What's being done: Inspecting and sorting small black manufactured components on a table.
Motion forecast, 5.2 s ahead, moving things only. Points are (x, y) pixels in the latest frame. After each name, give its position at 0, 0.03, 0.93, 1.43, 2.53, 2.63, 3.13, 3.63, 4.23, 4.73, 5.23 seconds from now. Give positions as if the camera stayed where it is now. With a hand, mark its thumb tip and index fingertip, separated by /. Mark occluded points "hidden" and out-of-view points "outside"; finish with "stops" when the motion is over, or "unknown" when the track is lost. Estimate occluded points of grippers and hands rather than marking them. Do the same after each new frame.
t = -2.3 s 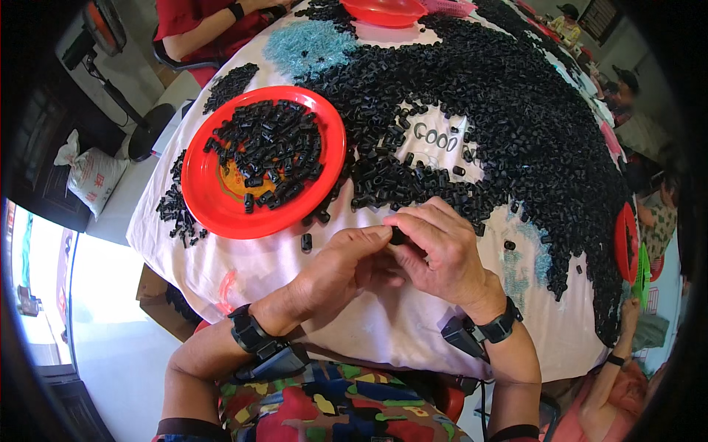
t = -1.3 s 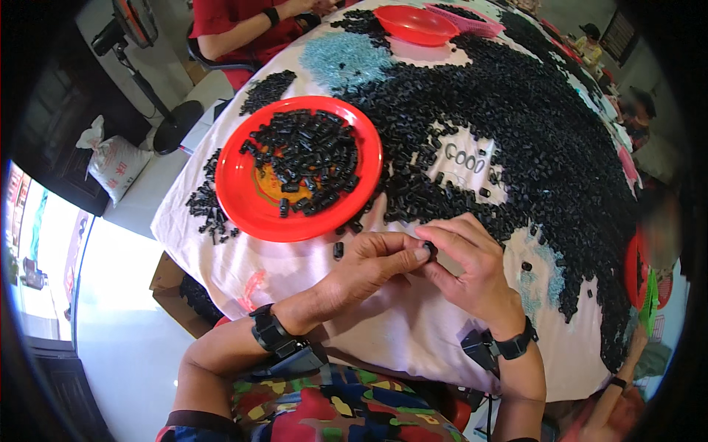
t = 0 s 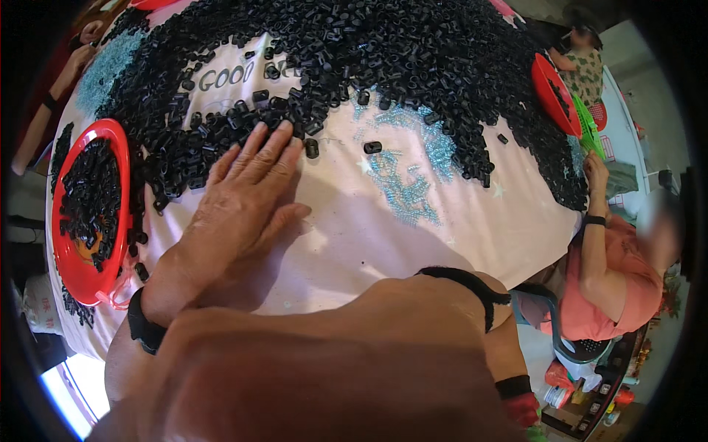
small black plastic cap: hidden hidden hidden hidden (227, 185) (220, 201) (237, 186) (212, 218) (216, 222) (214, 223) (177, 219)
left hand: (297, 207)/(291, 144) (295, 205)/(290, 142) (264, 285)/(260, 217) (265, 203)/(268, 169) (222, 191)/(255, 194) (208, 203)/(243, 197) (220, 194)/(237, 180) (200, 225)/(214, 205) (202, 233)/(219, 216) (206, 234)/(225, 219) (172, 226)/(187, 220)
right hand: (362, 334)/(382, 304) (361, 327)/(381, 299) (374, 139)/(388, 131) (354, 133)/(354, 124) (262, 163)/(253, 157) (240, 183)/(232, 176) (244, 181)/(228, 169) (222, 207)/(211, 198) (235, 210)/(222, 199) (231, 215)/(206, 209) (275, 180)/(270, 170)

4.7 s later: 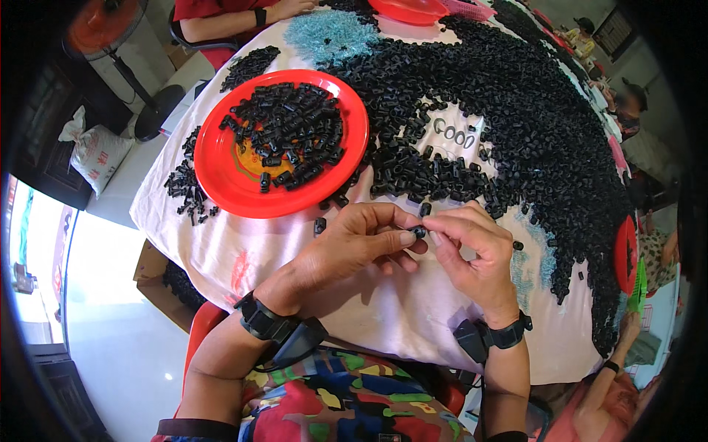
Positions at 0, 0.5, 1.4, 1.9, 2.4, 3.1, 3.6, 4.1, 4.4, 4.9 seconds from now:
small black plastic cap: (418, 232) (382, 208) (412, 235) (409, 234) (407, 235) (414, 239) (419, 220) (423, 230) stops
left hand: (411, 236)/(419, 233) (378, 211)/(386, 214) (408, 241)/(413, 237) (408, 241)/(412, 233) (406, 241)/(412, 234) (407, 244)/(408, 244) (418, 222)/(420, 228) (419, 226)/(431, 238) (416, 233)/(435, 249) (415, 230)/(434, 245)
right hand: (434, 235)/(428, 220) (452, 226)/(452, 218) (427, 238)/(417, 222) (428, 237)/(424, 224) (426, 237)/(422, 226) (425, 242)/(425, 233) (424, 242)/(427, 212) (410, 250)/(416, 213) (415, 246)/(421, 215) (413, 247)/(419, 219)

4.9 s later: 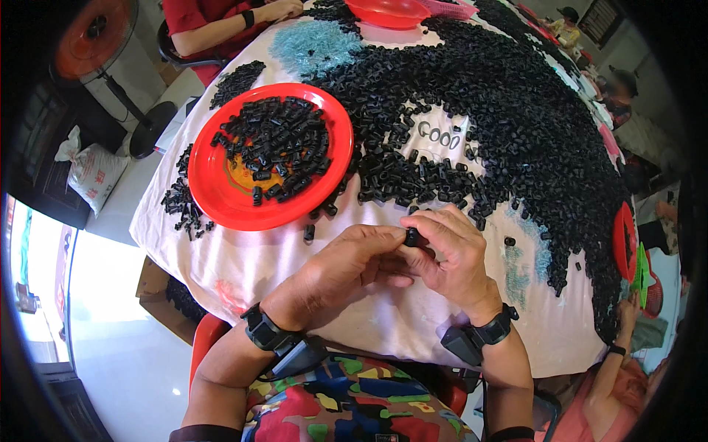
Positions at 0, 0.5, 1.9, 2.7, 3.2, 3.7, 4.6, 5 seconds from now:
left hand: (402, 232)/(423, 246) (405, 234)/(414, 241) (424, 236)/(433, 212) (403, 233)/(404, 212) (392, 240)/(395, 220) (389, 238)/(393, 217) (395, 237)/(401, 225) (402, 245)/(405, 226)
right hand: (403, 249)/(406, 221) (401, 252)/(402, 219) (509, 215)/(508, 216) (511, 216)/(512, 212) (508, 212)/(508, 207) (512, 236)/(517, 236) (437, 231)/(438, 225) (429, 234)/(424, 223)

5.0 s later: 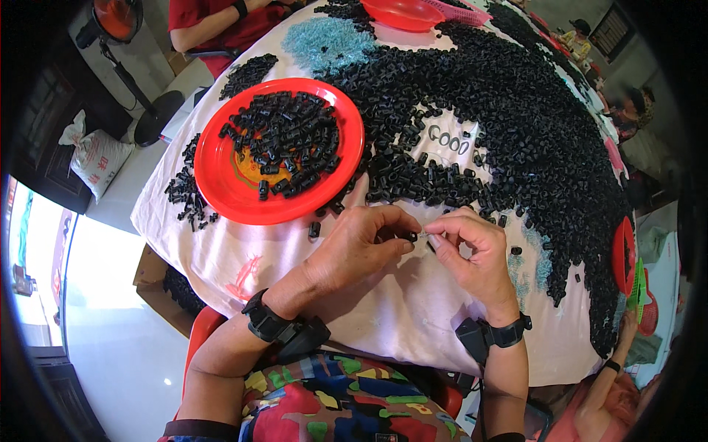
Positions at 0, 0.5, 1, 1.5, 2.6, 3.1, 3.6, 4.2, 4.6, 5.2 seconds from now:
left hand: (407, 248)/(411, 230) (411, 250)/(418, 231) (417, 249)/(423, 234) (416, 245)/(425, 233) (414, 246)/(421, 235) (415, 243)/(416, 235) (414, 242)/(416, 233) (409, 248)/(412, 237) (412, 234)/(415, 229) (415, 225)/(424, 238)
right hand: (435, 239)/(430, 228) (432, 241)/(427, 229) (433, 244)/(429, 230) (446, 235)/(439, 227) (430, 237)/(423, 222) (432, 236)/(425, 221) (430, 238)/(424, 221) (428, 246)/(427, 237) (422, 247)/(422, 222) (414, 253)/(415, 214)

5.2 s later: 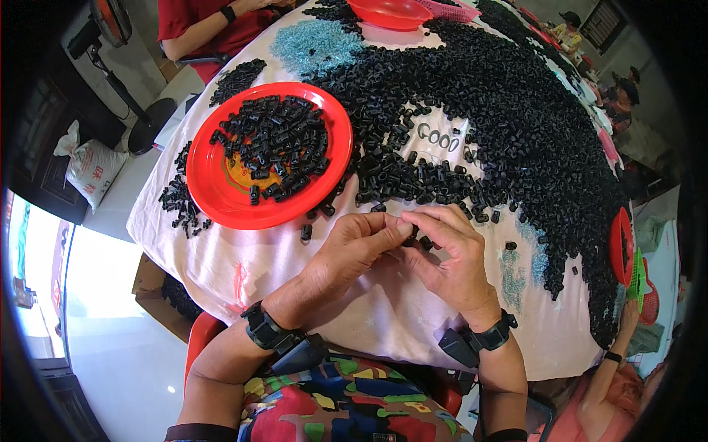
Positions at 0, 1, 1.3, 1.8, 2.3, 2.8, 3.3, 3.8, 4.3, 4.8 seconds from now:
left hand: (405, 224)/(415, 237) (402, 231)/(420, 246) (400, 228)/(419, 242) (291, 156)/(289, 136) outside/(465, 420) (541, 426)/(573, 368) outside unknown
right hand: (406, 252)/(406, 213) (410, 246)/(411, 211) (409, 246)/(407, 218) (422, 225)/(422, 206) (505, 221)/(507, 224) (517, 230)/(523, 234) (500, 221)/(501, 215) (462, 221)/(462, 219) (467, 211)/(466, 202) (459, 216)/(456, 210)

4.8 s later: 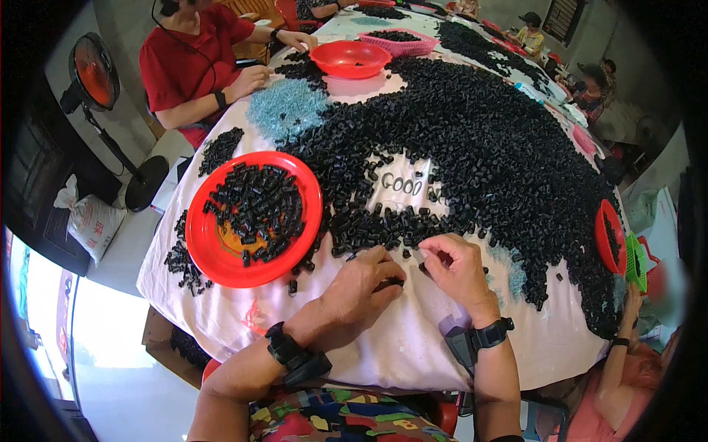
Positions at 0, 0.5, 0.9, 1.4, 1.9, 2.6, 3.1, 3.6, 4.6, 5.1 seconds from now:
small black plastic cap: (395, 282) (393, 269) (400, 277) (397, 262) (392, 261) (398, 267) (398, 271) (394, 267) (386, 265) (391, 268)
left hand: (397, 289)/(399, 279) (399, 281)/(404, 269) (398, 269)/(408, 265) (390, 258)/(400, 257) (393, 260)/(401, 251) (398, 274)/(404, 261) (401, 276)/(409, 271) (395, 273)/(407, 266) (391, 272)/(398, 263) (392, 274)/(397, 266)
right hand: (427, 251)/(425, 245) (431, 245)/(430, 237) (433, 246)/(429, 236) (415, 268)/(410, 258) (421, 256)/(417, 248) (414, 267)/(407, 259) (415, 268)/(407, 259) (415, 269)/(411, 258) (412, 263)/(404, 252) (408, 270)/(400, 258)

